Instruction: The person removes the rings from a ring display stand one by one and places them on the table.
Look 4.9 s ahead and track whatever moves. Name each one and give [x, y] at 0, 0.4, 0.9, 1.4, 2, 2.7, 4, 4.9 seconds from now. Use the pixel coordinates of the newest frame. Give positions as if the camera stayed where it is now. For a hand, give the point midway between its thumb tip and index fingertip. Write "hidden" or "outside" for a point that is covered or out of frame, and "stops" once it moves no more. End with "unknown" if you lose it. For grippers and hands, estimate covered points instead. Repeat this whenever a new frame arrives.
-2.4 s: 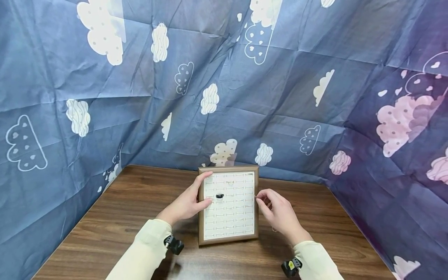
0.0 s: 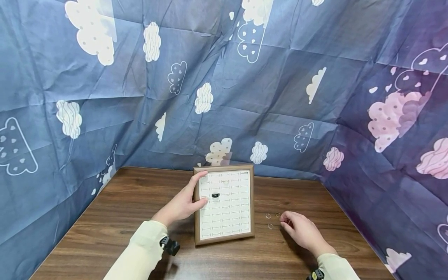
right hand: [289, 224] [288, 228] [288, 230] [288, 230] [286, 220] [279, 211] [255, 200] [242, 198]

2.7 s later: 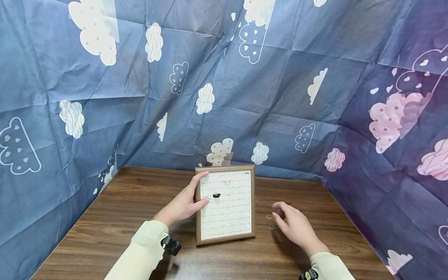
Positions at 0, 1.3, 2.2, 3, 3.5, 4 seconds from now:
right hand: [280, 211] [256, 201] [243, 199] [234, 198] [227, 198] [224, 197]

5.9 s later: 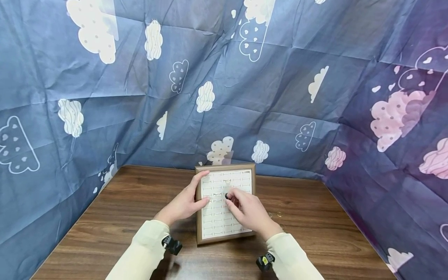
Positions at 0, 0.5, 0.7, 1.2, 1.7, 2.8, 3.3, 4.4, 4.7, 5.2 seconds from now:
thick black ring: [228, 196] [242, 199] [249, 200] [258, 203] [268, 209] [272, 226] [272, 232] stops
right hand: [234, 201] [249, 203] [255, 204] [265, 206] [275, 213] [279, 231] [280, 237] [280, 239] [280, 232] [275, 220]

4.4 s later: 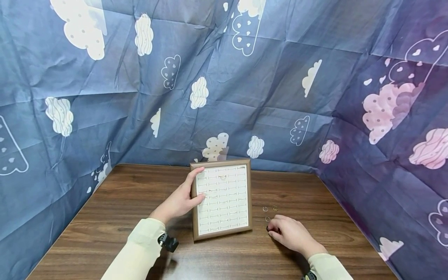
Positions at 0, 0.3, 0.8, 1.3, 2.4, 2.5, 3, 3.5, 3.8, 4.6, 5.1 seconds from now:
right hand: [276, 232] [276, 226] [271, 214] [263, 204] [245, 191] [244, 191] [238, 186] [234, 182] stops

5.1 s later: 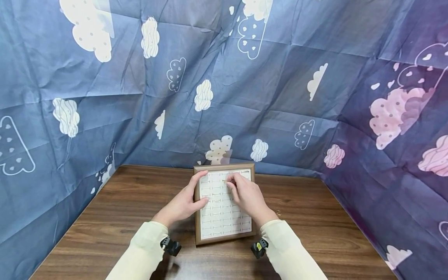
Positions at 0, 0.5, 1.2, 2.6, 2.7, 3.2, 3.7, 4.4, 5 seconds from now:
thin gold ring: [225, 182] [227, 182] [227, 181] [254, 191] [255, 192] [269, 200] [277, 209] [282, 219] [283, 231]
right hand: [234, 183] [236, 183] [237, 185] [264, 195] [265, 195] [278, 202] [288, 211] [291, 221] [291, 232]

